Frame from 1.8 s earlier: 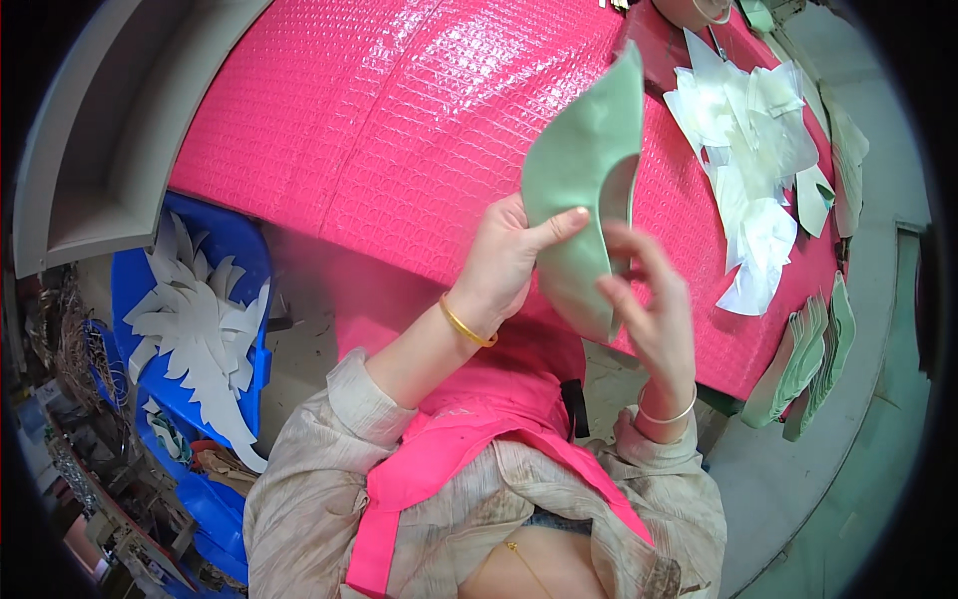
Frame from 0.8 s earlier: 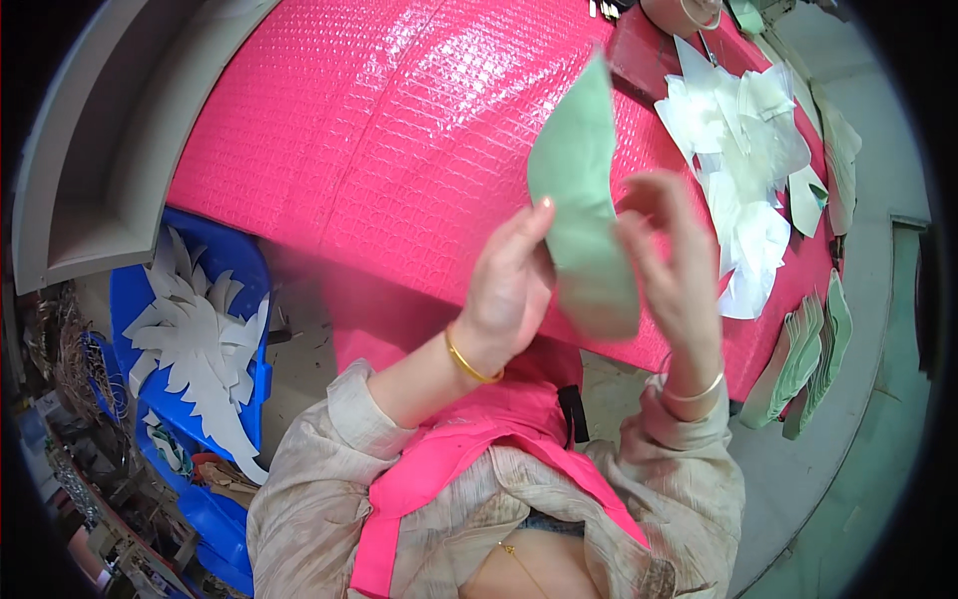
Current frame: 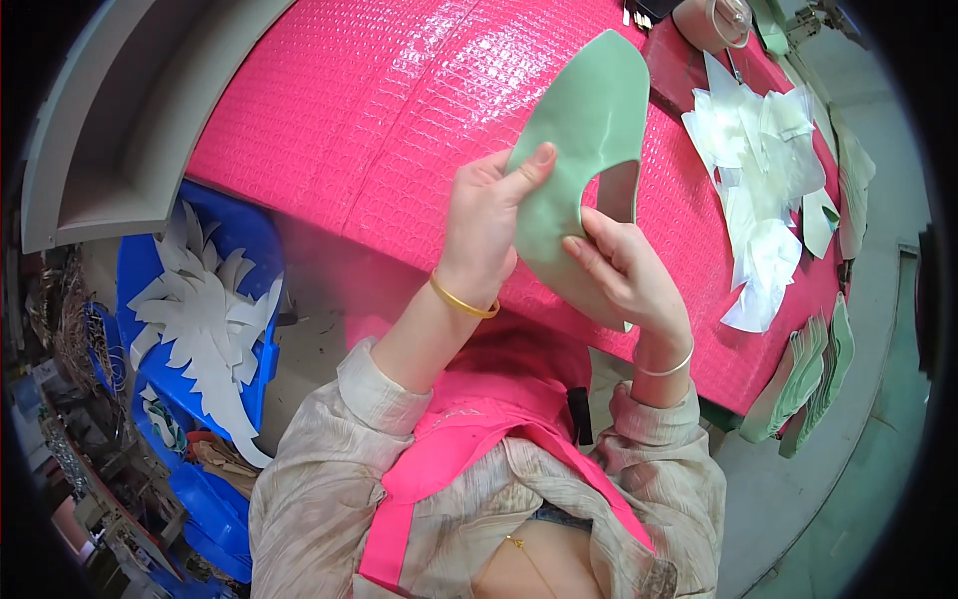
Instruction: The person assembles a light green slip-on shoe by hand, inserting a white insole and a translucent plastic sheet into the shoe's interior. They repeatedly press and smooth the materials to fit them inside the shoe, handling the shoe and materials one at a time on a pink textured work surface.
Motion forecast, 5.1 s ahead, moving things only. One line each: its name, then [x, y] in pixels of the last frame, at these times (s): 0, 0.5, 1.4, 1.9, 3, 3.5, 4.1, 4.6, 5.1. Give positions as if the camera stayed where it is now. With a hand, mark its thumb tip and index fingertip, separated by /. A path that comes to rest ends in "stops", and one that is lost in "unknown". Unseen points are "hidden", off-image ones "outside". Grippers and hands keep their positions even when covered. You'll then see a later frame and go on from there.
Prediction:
light green shoe upper: [581, 165] [584, 171] [529, 196] [533, 195] [525, 199] [541, 214] [558, 133] [835, 357] [836, 356]
left hand: [546, 142]/[563, 154] [568, 138]/[566, 165] [494, 108]/[514, 119] [498, 102]/[513, 102] [505, 261]/[542, 234] [504, 279]/[538, 253] [482, 154]/[498, 138] [516, 229]/[530, 217] [614, 266]/[630, 249]
right hand: [562, 235]/[572, 249] [555, 247]/[561, 266] [565, 337]/[567, 329] [585, 343]/[584, 325] [579, 318]/[592, 289] [594, 354]/[598, 328] [562, 272]/[584, 224] [818, 371]/[815, 376] [817, 220]/[832, 222]

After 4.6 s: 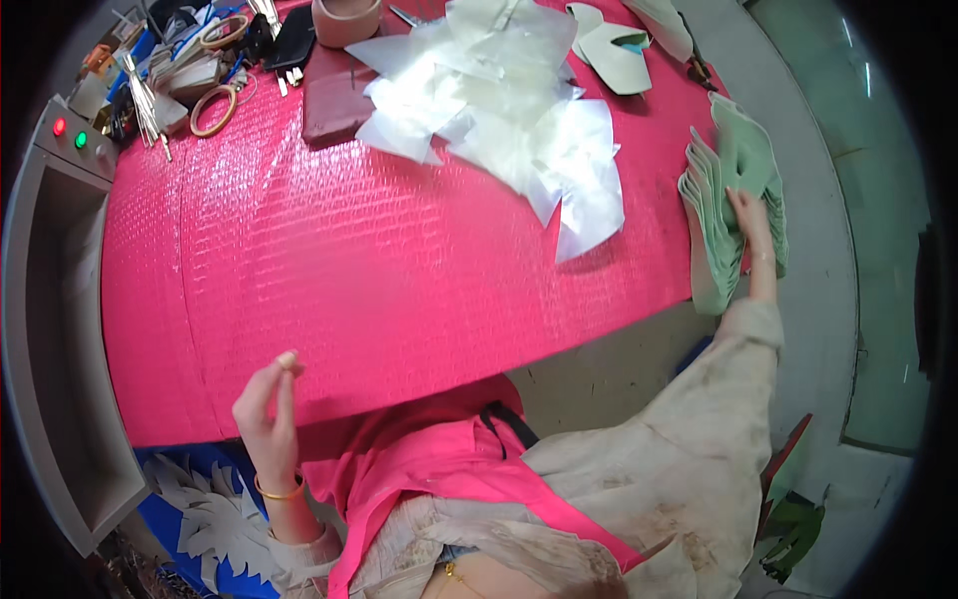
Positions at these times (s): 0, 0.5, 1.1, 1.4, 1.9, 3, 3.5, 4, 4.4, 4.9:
green shoe upper with cream backing and teal lining: [614, 51] [601, 51] outside outside [290, 483] [278, 259] stops
translucent plastic toe sheet: hidden hidden hidden hidden hidden hidden [557, 132] [581, 144] [685, 178] [411, 292]
folded cream and green shoe piece: hidden hidden [693, 149] [641, 180] stops
left hand: [282, 375]/[286, 355] [372, 335]/[372, 310] [636, 227]/[595, 67] [542, 284]/[377, 111] [228, 472]/[255, 393] [510, 152]/[514, 104] [535, 183]/[535, 109] [544, 189]/[538, 106] [521, 175]/[534, 118] [403, 261]/[413, 251]
right hand: [734, 186]/[737, 191] [617, 57]/[634, 44] unknown

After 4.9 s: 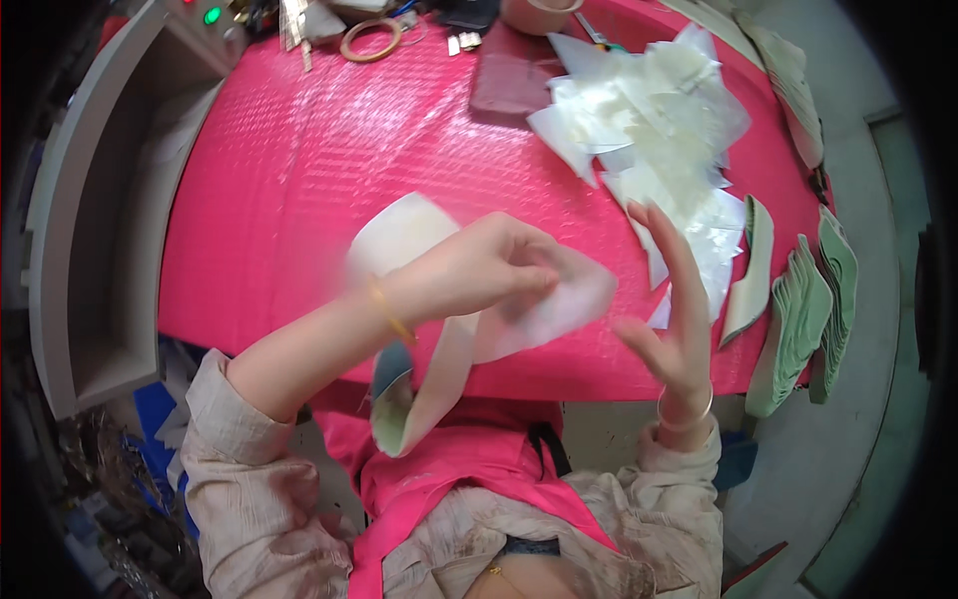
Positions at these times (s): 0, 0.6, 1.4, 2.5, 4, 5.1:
green shoe upper with cream backing and teal lining: [419, 307] [379, 329] [384, 319] [379, 334] [251, 199] [305, 188]
translucent plastic toe sheet: [551, 304] [433, 293] [380, 276] [377, 272] [260, 164] [321, 109]
white curved insole piece: hidden hidden hidden hidden [176, 109] [530, 174]
left hand: [559, 274]/[563, 265] [356, 330]/[344, 287] [350, 282]/[351, 296] [351, 324]/[360, 280] [147, 134]/[145, 128] [342, 263]/[369, 262]
right hand: [588, 333]/[604, 259] [456, 265]/[434, 263] [415, 263]/[429, 281] [407, 329]/[399, 268] [300, 147]/[294, 154] [485, 204]/[515, 108]

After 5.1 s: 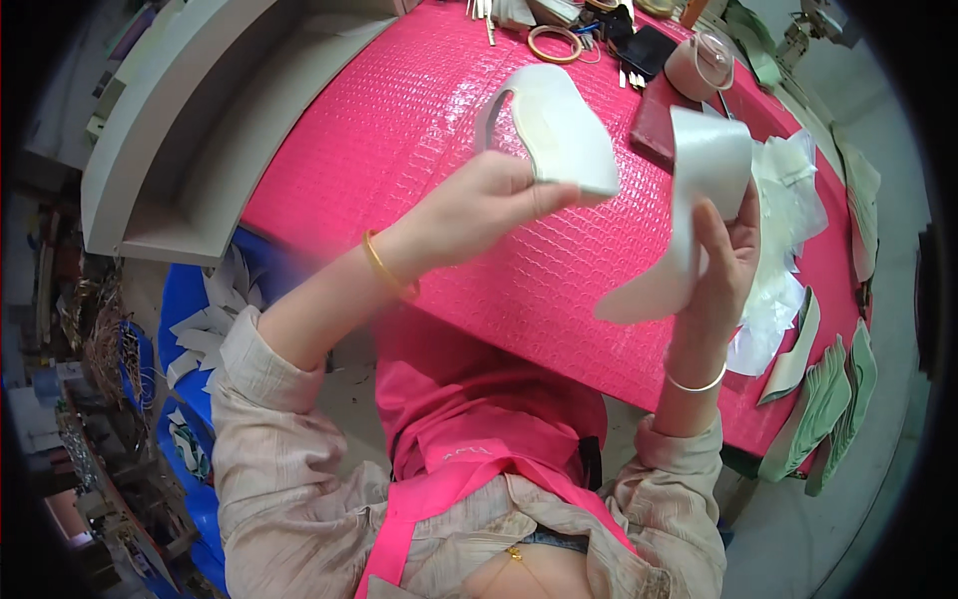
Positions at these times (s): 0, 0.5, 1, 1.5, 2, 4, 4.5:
green shoe upper with cream backing and teal lining: [557, 132] [569, 129] [561, 121] [567, 156] [598, 155] [586, 222] [563, 193]
translucent plastic toe sheet: [539, 81] hidden hidden hidden hidden [565, 150] hidden
white curved insole piece: [696, 202] [645, 153] [638, 147] [624, 109] [617, 92] [605, 236] [576, 206]
left hand: [567, 203]/[565, 217] [535, 92]/[607, 140] [584, 113]/[615, 185] [612, 7]/[633, 55] outside/[641, 7] [564, 316]/[569, 276] [533, 234]/[549, 243]
right hand: [698, 204]/[720, 154] [641, 170]/[706, 104] [640, 149]/[696, 85] [634, 181]/[715, 126] [606, 160]/[660, 112] [605, 235]/[603, 217] [583, 225]/[566, 228]

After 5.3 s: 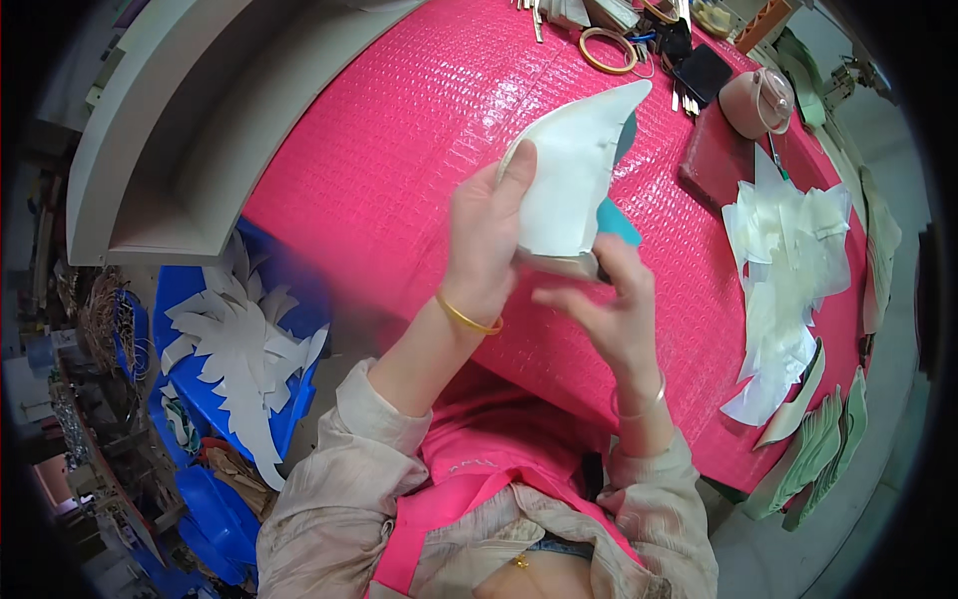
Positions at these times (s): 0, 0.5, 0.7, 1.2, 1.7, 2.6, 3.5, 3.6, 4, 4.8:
green shoe upper with cream backing and teal lining: [576, 180] [587, 217] [605, 200] [605, 224] [611, 243] [548, 177] [583, 291] [630, 329] [635, 248] [618, 299]
white curved insole piece: [569, 177] [583, 214] [605, 209] [654, 255] [619, 256] hidden [548, 401] [584, 433] hidden hidden
left hand: [516, 143]/[556, 158] [517, 152]/[571, 173] [544, 170]/[571, 192] [644, 356]/[636, 340] [598, 337]/[610, 321] [478, 176]/[437, 171] [535, 194]/[621, 195] [510, 222]/[630, 227] [589, 333]/[622, 280] [542, 314]/[597, 290]
right hand: [544, 293]/[565, 246] [590, 300]/[587, 298] [617, 287]/[593, 289] [717, 236]/[674, 246] [627, 328]/[613, 247] [624, 161]/[624, 156] [686, 225]/[693, 208] [746, 186]/[727, 180] [712, 176]/[695, 179] [660, 226]/[664, 212]

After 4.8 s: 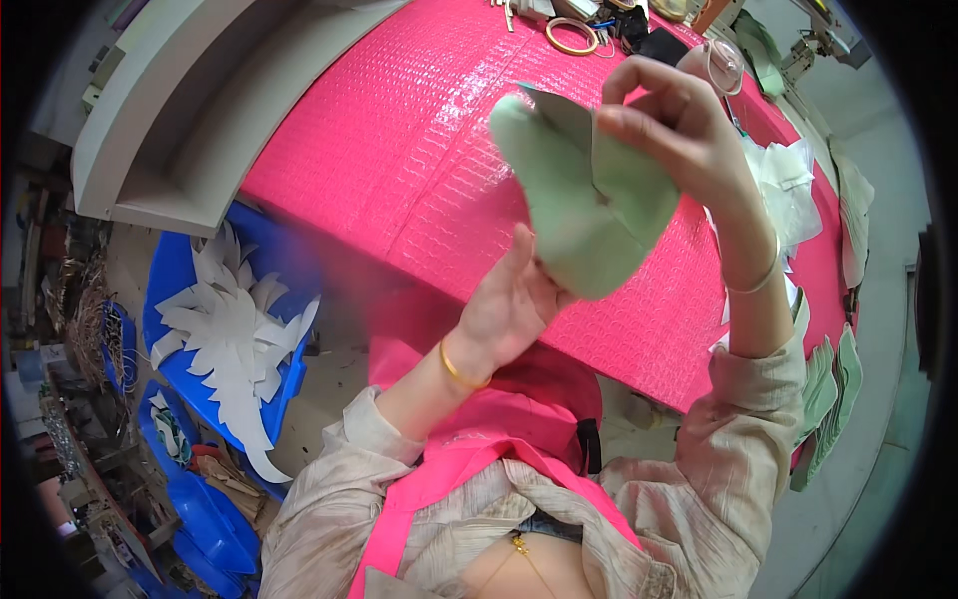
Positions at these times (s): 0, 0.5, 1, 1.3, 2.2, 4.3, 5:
green shoe upper with cream backing and teal lining: [587, 195] [548, 219] [569, 210] [587, 129] [516, 188] [603, 178] [595, 188]
left hand: [522, 221]/[571, 206] [534, 302]/[523, 241] [565, 269]/[567, 255] [577, 166]/[577, 160] [534, 227]/[512, 225] [604, 250]/[605, 229] [599, 252]/[607, 233]
right hand: [607, 116]/[611, 113] [560, 199]/[552, 170] [616, 271]/[619, 266] [639, 179]/[633, 167] [561, 230]/[575, 211] [605, 194]/[609, 183] [635, 210]/[633, 201]

